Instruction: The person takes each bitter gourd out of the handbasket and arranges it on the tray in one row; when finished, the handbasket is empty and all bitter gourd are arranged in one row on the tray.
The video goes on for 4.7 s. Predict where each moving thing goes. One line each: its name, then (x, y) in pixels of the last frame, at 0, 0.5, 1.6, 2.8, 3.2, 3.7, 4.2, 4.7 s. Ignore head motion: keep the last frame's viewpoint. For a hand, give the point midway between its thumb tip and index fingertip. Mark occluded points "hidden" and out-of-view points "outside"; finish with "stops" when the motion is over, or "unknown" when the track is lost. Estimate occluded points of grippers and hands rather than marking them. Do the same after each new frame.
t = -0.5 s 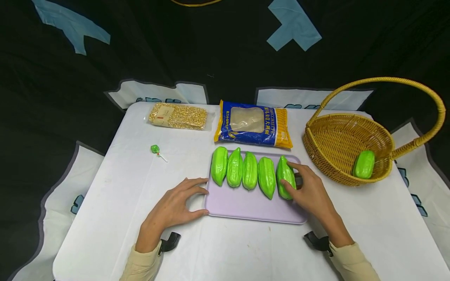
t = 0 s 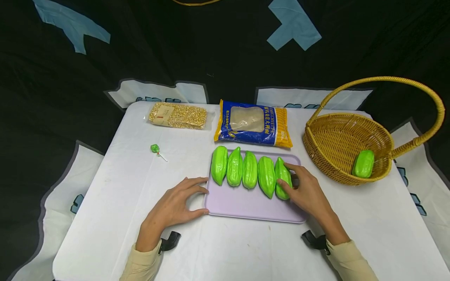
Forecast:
green bitter gourd: (364, 164) (364, 164) (364, 164) (362, 161) (358, 160) (354, 159) (355, 154) (354, 147)
right hand: (276, 172) (278, 171) (332, 155) (352, 148) (352, 150) (345, 151) (346, 147) (345, 142)

